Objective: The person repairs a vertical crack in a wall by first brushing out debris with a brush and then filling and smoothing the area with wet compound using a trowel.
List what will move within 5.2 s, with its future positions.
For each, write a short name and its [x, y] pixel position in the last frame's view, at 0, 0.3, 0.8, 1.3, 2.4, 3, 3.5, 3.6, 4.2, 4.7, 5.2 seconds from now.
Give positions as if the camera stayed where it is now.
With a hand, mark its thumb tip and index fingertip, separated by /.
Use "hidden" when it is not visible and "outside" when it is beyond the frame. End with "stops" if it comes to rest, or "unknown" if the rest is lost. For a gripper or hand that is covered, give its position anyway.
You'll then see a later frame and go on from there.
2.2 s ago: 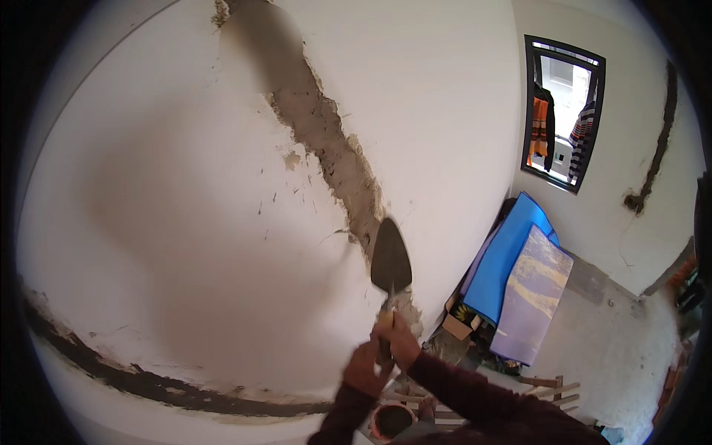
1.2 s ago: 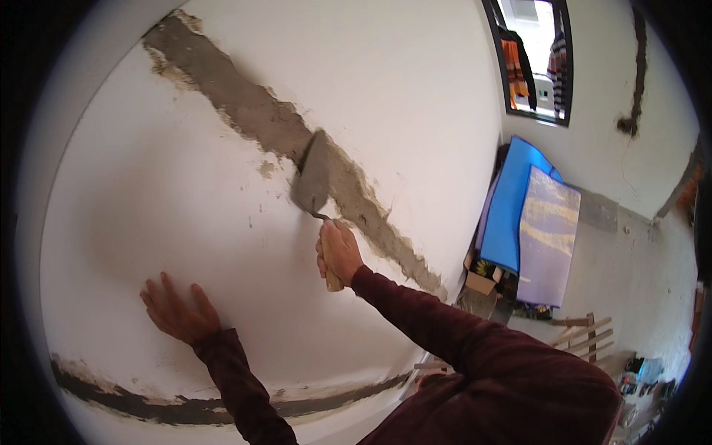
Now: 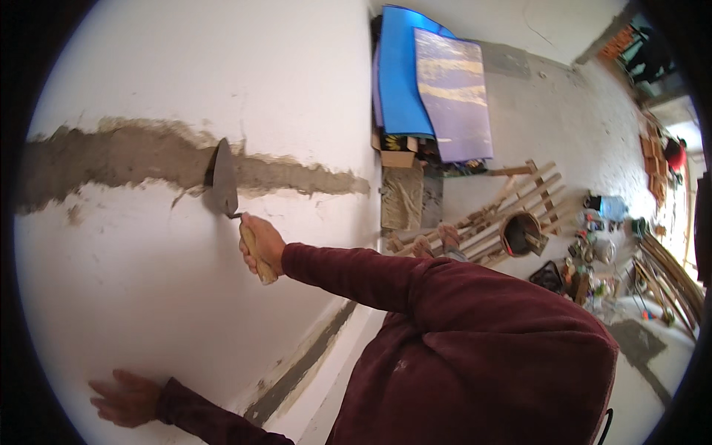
pointed steel trowel with wooden handle: [228, 202] [207, 213] hidden [67, 109] hidden hidden hidden hidden [144, 136] [217, 149] [84, 56]
right hand: [246, 214]/[246, 238] [240, 241]/[236, 225] unknown

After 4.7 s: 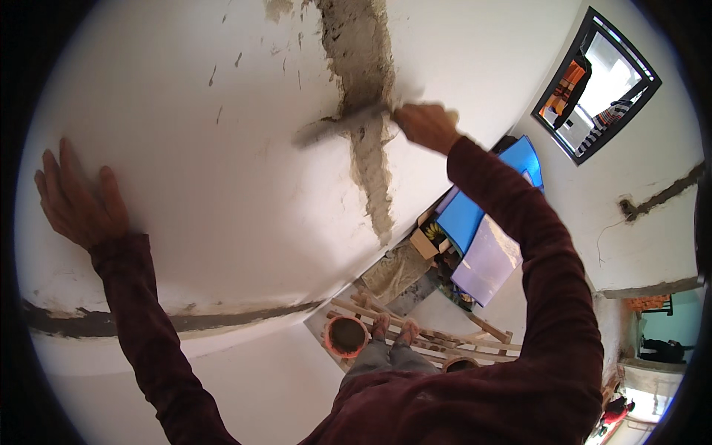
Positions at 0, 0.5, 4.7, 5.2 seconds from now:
pointed steel trowel with wooden handle: [358, 119] outside [361, 334] [366, 337]
left hand: [104, 158]/[69, 135] [97, 172]/[63, 144] unknown
right hand: [402, 124]/[399, 119] outside [363, 348]/[365, 342] [435, 386]/[437, 385]

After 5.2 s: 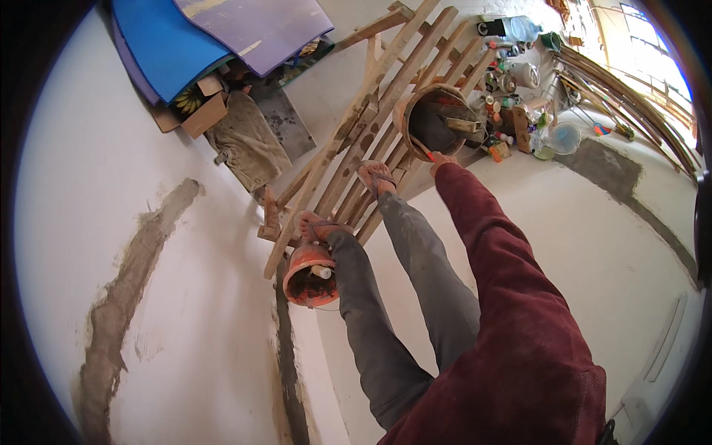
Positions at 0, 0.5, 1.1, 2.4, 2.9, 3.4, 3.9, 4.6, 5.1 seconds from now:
wide paintbrush with wooden handle: [423, 149] [409, 134] [459, 167] hidden hidden hidden hidden hidden hidden
right hand: [434, 162]/[433, 156] [415, 144]/[413, 137] [478, 176]/[479, 181] unknown

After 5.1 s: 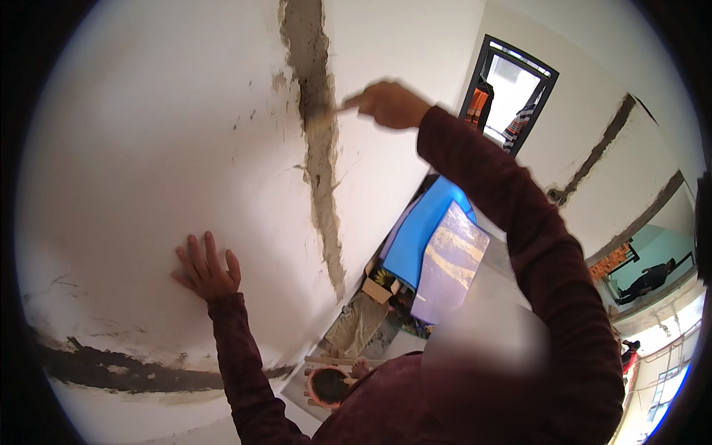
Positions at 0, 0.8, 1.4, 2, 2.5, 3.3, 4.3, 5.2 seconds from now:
wide paintbrush with wooden handle: [332, 113] [337, 238] [435, 377] [437, 386] [440, 406] [337, 245] [345, 209] [343, 261]
left hand: [225, 250]/[205, 233] [228, 252]/[204, 236] [359, 417]/[354, 399] [356, 418]/[354, 394] [358, 417]/[356, 394] [167, 257]/[123, 250] [185, 242]/[150, 224] [175, 247]/[139, 232]
right hand: [363, 111]/[344, 107] [333, 254]/[335, 245] [436, 387]/[435, 387] [435, 392]/[436, 392] [440, 414]/[441, 412] [343, 251]/[342, 255] [356, 209]/[363, 213] [350, 265]/[349, 268]

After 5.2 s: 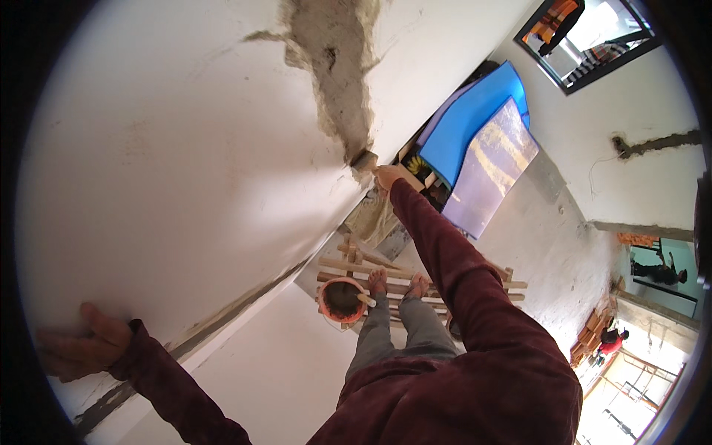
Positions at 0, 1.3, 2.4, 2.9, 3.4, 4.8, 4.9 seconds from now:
wide paintbrush with wooden handle: [368, 164] [377, 105] [464, 321] [451, 319] [453, 338] [374, 11] outside
left hand: [83, 297]/[41, 317] [90, 287]/[44, 298] [234, 120]/[252, 62] [258, 107]/[302, 68] [237, 113]/[274, 66] [123, 331]/[94, 341] [125, 330]/[97, 341]
right hand: [377, 169]/[376, 173] [404, 140]/[395, 127] [466, 328]/[465, 326] [449, 325]/[451, 316] [454, 351]/[452, 349] outside/[415, 5] outside

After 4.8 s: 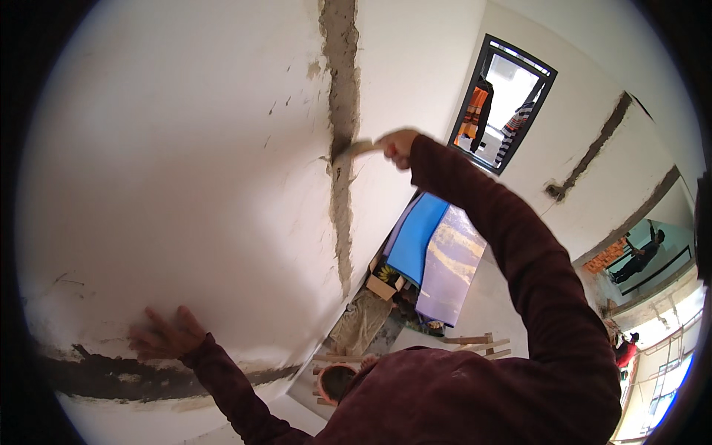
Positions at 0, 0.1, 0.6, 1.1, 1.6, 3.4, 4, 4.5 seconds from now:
wide paintbrush with wooden handle: [360, 148] [358, 104] [363, 176] outside outside outside [337, 22] [345, 201]
left hand: [179, 308]/[143, 306] [178, 311]/[142, 311] [188, 311]/[158, 317] [190, 313]/[160, 316] unknown
right hand: [381, 139]/[376, 144] [387, 102]/[380, 107] [383, 169]/[374, 165] outside outside outside [365, 48]/[347, 46] [364, 223]/[347, 216]

